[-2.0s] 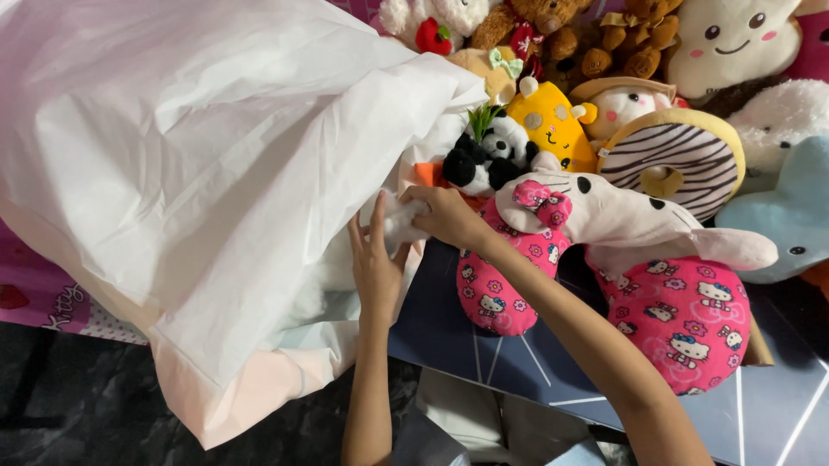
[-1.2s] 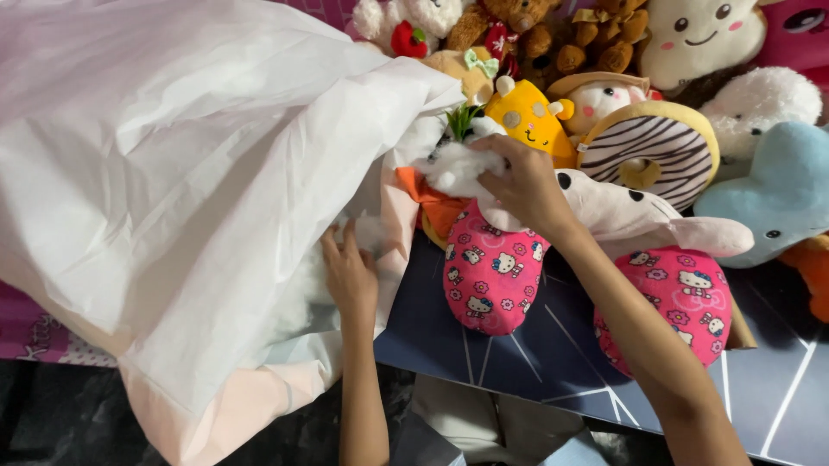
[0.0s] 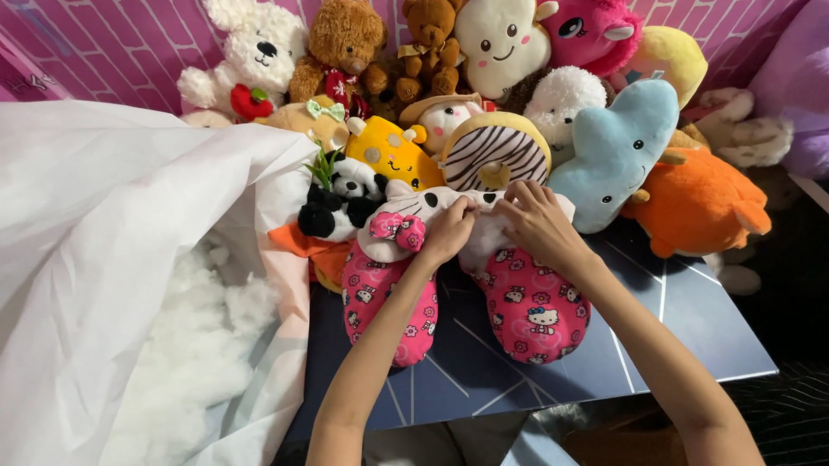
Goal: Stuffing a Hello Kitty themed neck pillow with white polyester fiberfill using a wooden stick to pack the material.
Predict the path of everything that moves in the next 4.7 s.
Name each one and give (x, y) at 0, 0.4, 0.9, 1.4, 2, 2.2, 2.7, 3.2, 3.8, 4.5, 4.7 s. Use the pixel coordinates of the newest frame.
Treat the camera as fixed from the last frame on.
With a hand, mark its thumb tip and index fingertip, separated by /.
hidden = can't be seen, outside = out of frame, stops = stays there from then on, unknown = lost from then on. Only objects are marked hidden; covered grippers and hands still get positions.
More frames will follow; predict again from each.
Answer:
left hand: (479, 210)/(478, 209) (477, 229)/(478, 216) (502, 231)/(486, 218) (483, 223)/(487, 217) (484, 224)/(486, 217) (491, 240)/(494, 212) (489, 229)/(492, 214) (490, 232)/(490, 220) (487, 234)/(489, 222) (485, 243)/(488, 221) (481, 241)/(489, 224)
right hand: (505, 229)/(500, 213) (508, 224)/(506, 207) (524, 222)/(516, 203) (516, 228)/(517, 211) (513, 228)/(518, 213) (518, 221)/(517, 212) (512, 223)/(521, 215) (509, 227)/(523, 214) (524, 228)/(521, 207) (539, 221)/(533, 185) (576, 224)/(572, 193)

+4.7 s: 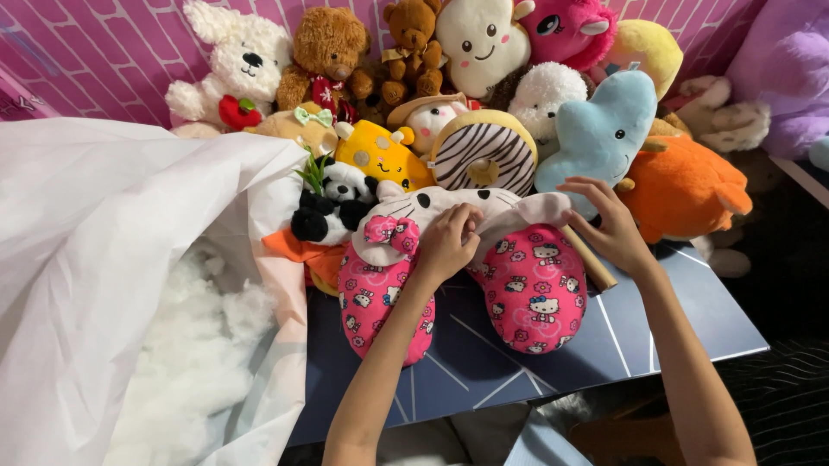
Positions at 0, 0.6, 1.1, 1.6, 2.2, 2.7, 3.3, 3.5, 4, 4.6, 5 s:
brown tube-shaped stick: (588, 260) (579, 253) (630, 223) (550, 235) (552, 251) (529, 256) (557, 246) (542, 251) (540, 239) (522, 250) (531, 244)
left hand: (473, 237)/(480, 220) (475, 237)/(478, 222) (471, 224)/(473, 215) (474, 229)/(472, 208) (478, 227)/(477, 219) (480, 223)/(478, 222) (479, 224)/(480, 221) (480, 225)/(483, 225) (474, 226)/(478, 221) (472, 228)/(472, 230) (477, 235)/(478, 239)
right hand: (564, 215)/(558, 185) (579, 287)/(576, 252) (643, 236)/(662, 222) (564, 248)/(585, 225) (550, 262)/(548, 257) (518, 265)/(510, 264) (562, 258)/(553, 249) (531, 261)/(522, 253) (528, 258)/(522, 240) (510, 261)/(500, 246) (526, 260)/(517, 243)

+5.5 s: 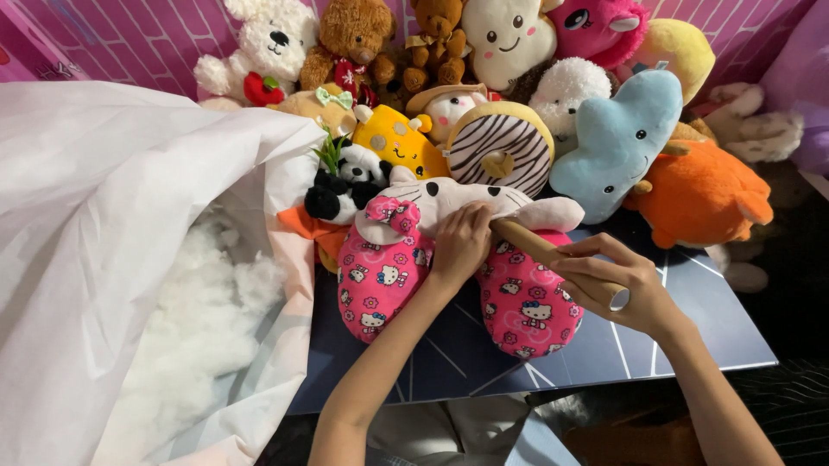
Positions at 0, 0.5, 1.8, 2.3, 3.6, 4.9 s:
brown tube-shaped stick: (558, 260) (553, 253) (536, 218) (568, 232) (523, 258) (523, 234)
left hand: (487, 222)/(489, 211) (501, 210)/(499, 216) (490, 200)/(490, 207) (475, 203)/(477, 185) (465, 239)/(486, 186) (466, 248)/(479, 179)
right hand: (562, 286)/(554, 267) (548, 266)/(544, 258) (519, 226)/(511, 214) (563, 245)/(561, 231) (515, 265)/(515, 259) (514, 237)/(513, 232)

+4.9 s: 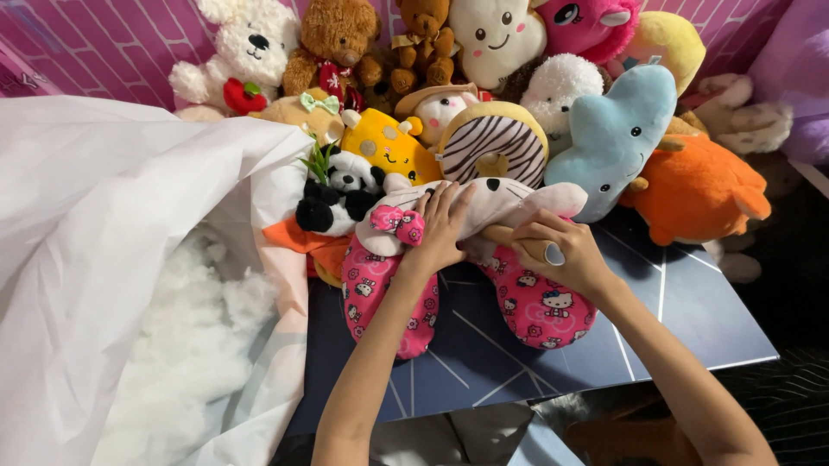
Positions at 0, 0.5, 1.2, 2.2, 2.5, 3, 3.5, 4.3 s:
brown tube-shaped stick: (522, 242) (550, 238) (509, 238) (518, 247) (520, 241) (528, 241) stops
left hand: (462, 254)/(474, 183) (458, 235)/(476, 194) (460, 239)/(477, 186) (456, 241)/(482, 185) (459, 213)/(481, 191) (453, 234)/(489, 190) (480, 221)/(498, 208) (473, 229)/(494, 212)
right hand: (513, 245)/(513, 240) (550, 240)/(548, 235) (493, 243)/(497, 236) (511, 245)/(511, 244) (510, 237)/(514, 238) (529, 237)/(528, 233) (521, 246)/(527, 241) (518, 245)/(518, 240)

